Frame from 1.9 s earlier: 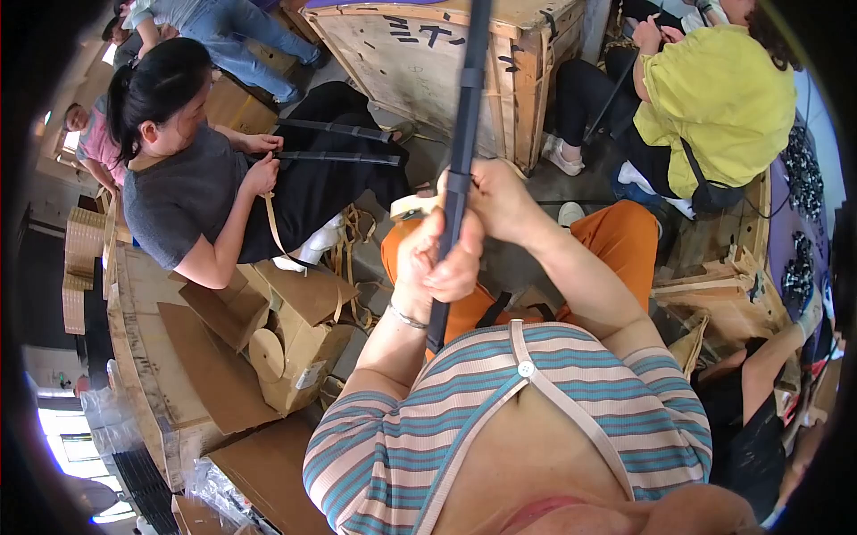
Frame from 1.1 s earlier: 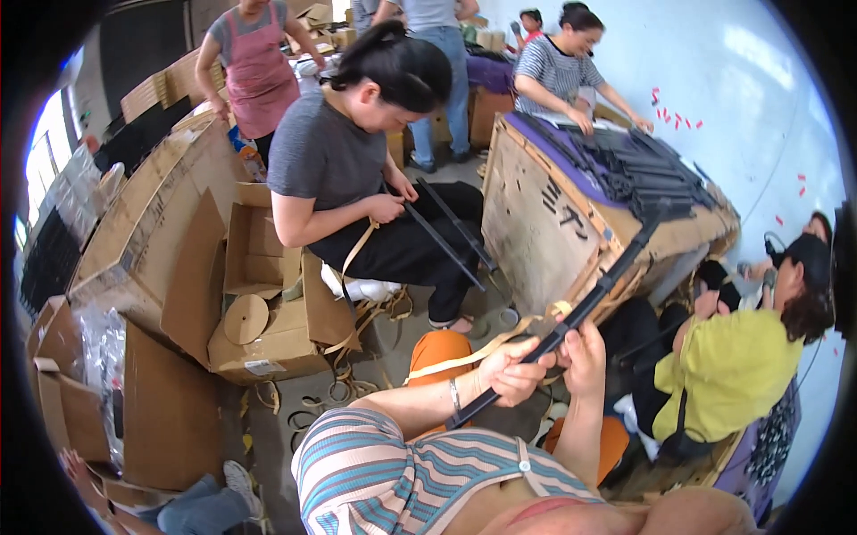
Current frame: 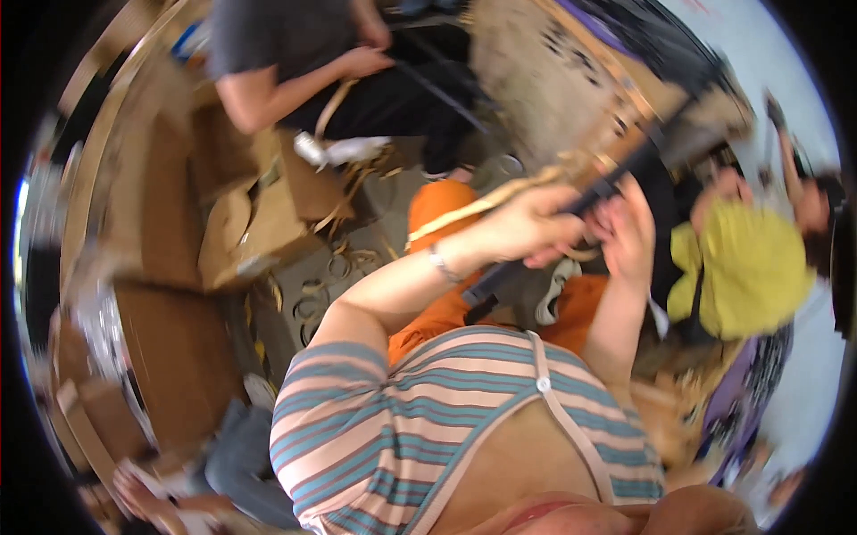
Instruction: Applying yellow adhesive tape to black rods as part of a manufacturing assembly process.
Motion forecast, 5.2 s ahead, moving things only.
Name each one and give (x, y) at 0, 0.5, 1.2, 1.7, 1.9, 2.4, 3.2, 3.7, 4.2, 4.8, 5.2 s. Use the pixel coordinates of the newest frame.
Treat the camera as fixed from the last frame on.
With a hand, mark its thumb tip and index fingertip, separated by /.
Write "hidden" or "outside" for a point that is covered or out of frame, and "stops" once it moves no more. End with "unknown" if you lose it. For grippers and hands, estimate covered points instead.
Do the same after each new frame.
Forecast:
black rod: (609, 182) (641, 154) (630, 138) (634, 151) (633, 150) (641, 157) (639, 153) (638, 154) (637, 150) (652, 155) (653, 144)
black adhesive tape strip with yellow backing: (569, 174) (645, 200) (610, 214) (614, 211) (600, 210) (605, 223) (598, 221) (594, 211) (586, 214) (604, 203) (598, 207)
left hand: (579, 231)/(585, 230) (598, 217)/(599, 217) (584, 196)/(591, 202) (588, 197)/(593, 210) (585, 188)/(593, 206) (591, 198)/(592, 213) (566, 190)/(565, 219) (567, 192)/(565, 219) (562, 200)/(559, 221) (577, 207)/(552, 241) (582, 226)/(571, 247)
right hand: (615, 200)/(601, 167) (631, 190)/(623, 174) (618, 226)/(602, 217) (621, 211)/(608, 217) (600, 209)/(595, 212) (605, 185)/(595, 185) (608, 207)/(601, 220) (602, 199)/(597, 214) (589, 192)/(580, 203) (608, 205)/(594, 216) (607, 205)/(599, 213)

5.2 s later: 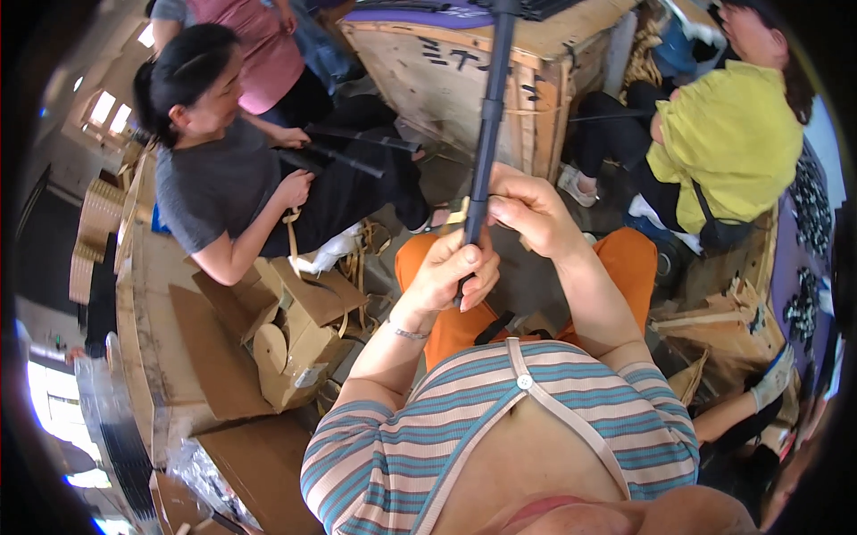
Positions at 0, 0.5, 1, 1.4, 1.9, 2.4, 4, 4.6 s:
black rod: (491, 114) (446, 86) (476, 102) (467, 103) (490, 112) (504, 85) (441, 119) (457, 131)
black adhesive tape strip with yellow backing: (482, 211) (465, 198) (491, 196) (500, 203) (486, 213) (478, 225) (480, 210) (463, 232)
left hand: (467, 245)/(481, 263) (451, 223)/(445, 212) (460, 212)/(472, 213) (442, 217)/(463, 222) (432, 237)/(466, 252) (438, 264)/(477, 281) (407, 223)/(440, 245) (418, 231)/(449, 256)
right hand: (489, 204)/(488, 215) (470, 204)/(473, 211) (492, 191)/(497, 200) (506, 198)/(510, 210) (488, 202)/(491, 216) (473, 235)/(454, 210) (472, 211)/(497, 217) (462, 217)/(455, 206)

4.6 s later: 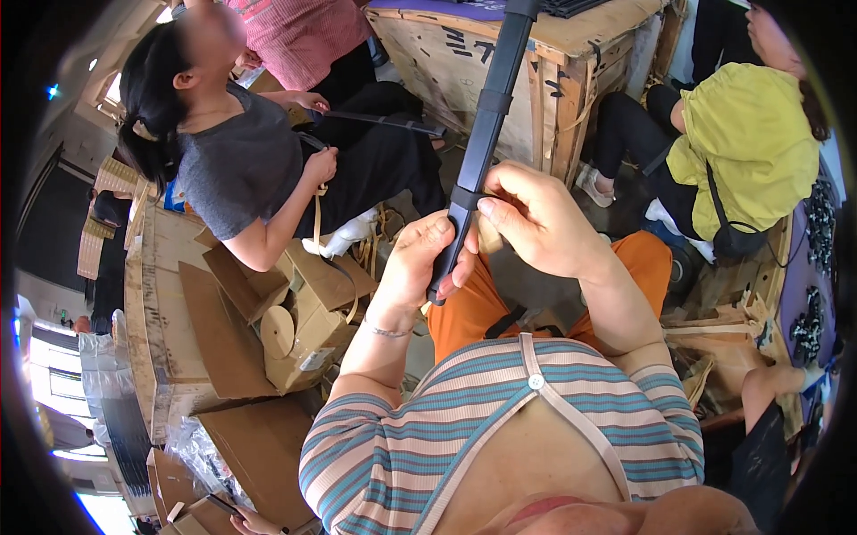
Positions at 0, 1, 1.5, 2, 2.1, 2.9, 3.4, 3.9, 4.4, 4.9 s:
black rod: (489, 118) (499, 129) (498, 122) (503, 86) (489, 71) outside outside hidden hidden hidden
black adhesive tape strip with yellow backing: (489, 221) (467, 165) (474, 148) (514, 181) (529, 180) (534, 206) (548, 194) (549, 189) (531, 262) (531, 236)
left hand: (443, 216)/(472, 243) (461, 208)/(473, 248) (455, 174)/(504, 208) (474, 164)/(509, 201) (468, 146)/(501, 173) (469, 3)/(475, 11) outside (540, 181)/(540, 185) (518, 247)/(512, 251) (529, 242)/(526, 248)
right hand: (489, 205)/(482, 193) (493, 182)/(470, 177) (499, 165)/(476, 162) (511, 174)/(486, 166) (529, 186)/(513, 181) (542, 217)/(532, 219) (558, 208)/(547, 206) (556, 188)/(553, 197) (539, 268)/(537, 277) (545, 230)/(542, 246)

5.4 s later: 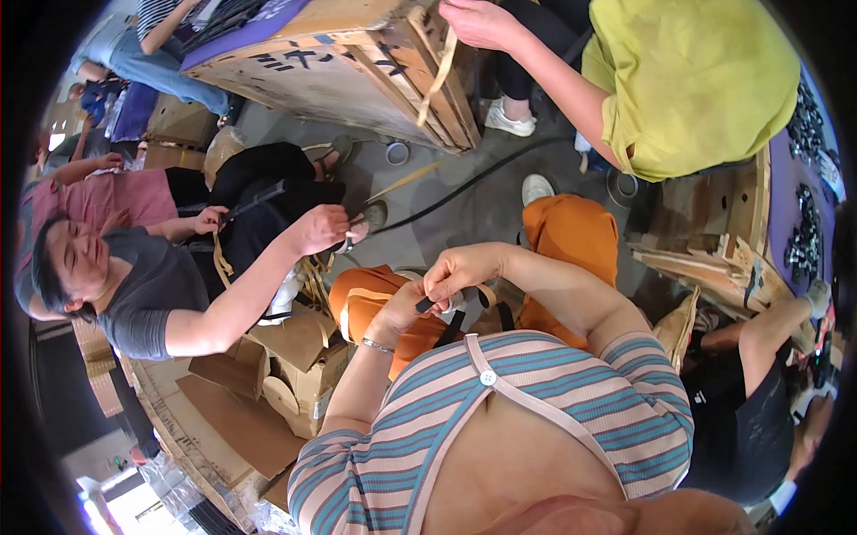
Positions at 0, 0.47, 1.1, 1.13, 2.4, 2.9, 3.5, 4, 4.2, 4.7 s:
black rod: hidden hidden hidden hidden outside outside (283, 3) (174, 278) (247, 321) (367, 327)
black adhesive tape strip with yellow backing: (428, 304) (427, 305) (428, 306) (429, 307) (422, 265) (415, 262) (427, 256) (434, 276) (428, 303) (396, 310)
left hand: (444, 297)/(442, 304) (445, 295)/(444, 300) (449, 296)/(450, 294) (449, 296)/(450, 293) outside (253, 37)/(247, 28) (282, 67)/(281, 77) (210, 343)/(253, 322) (270, 381)/(298, 363) (371, 361)/(391, 358)
right hand: (433, 298)/(444, 307) (433, 303)/(442, 310) (433, 303)/(441, 310) (433, 303)/(441, 310) (422, 259)/(430, 276) (415, 254)/(422, 268) (420, 244)/(425, 257) (426, 262)/(432, 274) (421, 283)/(427, 296) (396, 307)/(401, 316)

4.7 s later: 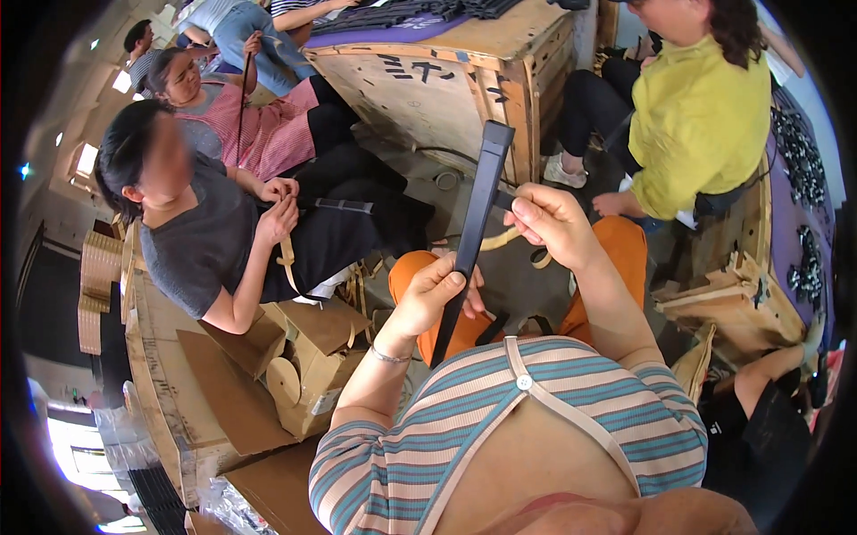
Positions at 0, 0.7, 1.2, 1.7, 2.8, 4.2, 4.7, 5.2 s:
black rod: (470, 241) (457, 260) (459, 260) (461, 260) (468, 263) (453, 269) (423, 257) (423, 260)
black adhesive tape strip with yellow backing: (512, 211) (499, 222) (491, 228) (489, 234) (492, 242) (480, 252) (469, 230) (475, 236)
left hand: (465, 271)/(477, 281) (451, 283)/(463, 280) (454, 282)/(466, 282) (455, 281)/(469, 278) (460, 286)/(470, 286) (466, 276)/(455, 273) (421, 264)/(421, 259) (413, 267)/(437, 279)
right hand: (515, 205)/(511, 222) (497, 217)/(505, 232) (495, 226)/(503, 241) (491, 232)/(497, 245) (500, 242)/(501, 259) (467, 231)/(469, 235) (471, 223)/(476, 231) (472, 231)/(477, 236)

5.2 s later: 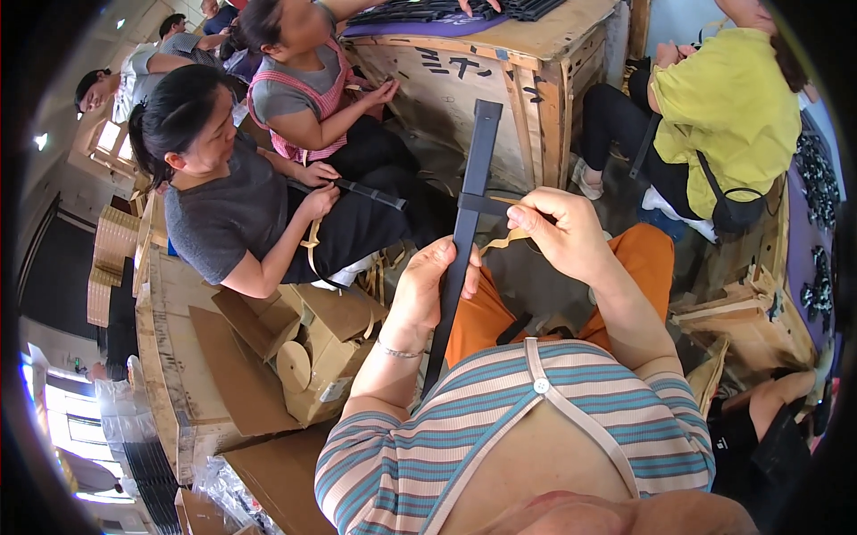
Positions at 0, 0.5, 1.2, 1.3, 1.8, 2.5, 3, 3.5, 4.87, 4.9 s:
black rod: (463, 238) (438, 241) (442, 247) (449, 249) (456, 249) (469, 247) (469, 241) (481, 234) (429, 202) (429, 203)
black adhesive tape strip with yellow backing: (516, 218) (535, 228) (529, 227) (525, 226) (483, 220) (459, 216) (464, 198) (475, 193) (487, 244) (488, 246)
left hand: (454, 243)/(475, 259) (421, 243)/(448, 244) (418, 241)/(453, 268) (424, 238)/(459, 271) (433, 239)/(471, 267) (454, 235)/(464, 279) (452, 234)/(463, 273) (468, 231)/(476, 258) (468, 225)/(454, 225) (467, 224)/(453, 225)
right hand: (514, 212)/(517, 219) (538, 224)/(541, 232) (536, 223)/(537, 231) (530, 222)/(529, 229) (483, 229)/(483, 227) (478, 229)/(460, 224) (477, 217)/(459, 216) (495, 204)/(471, 202) (504, 251)/(494, 252) (503, 250)/(495, 250)

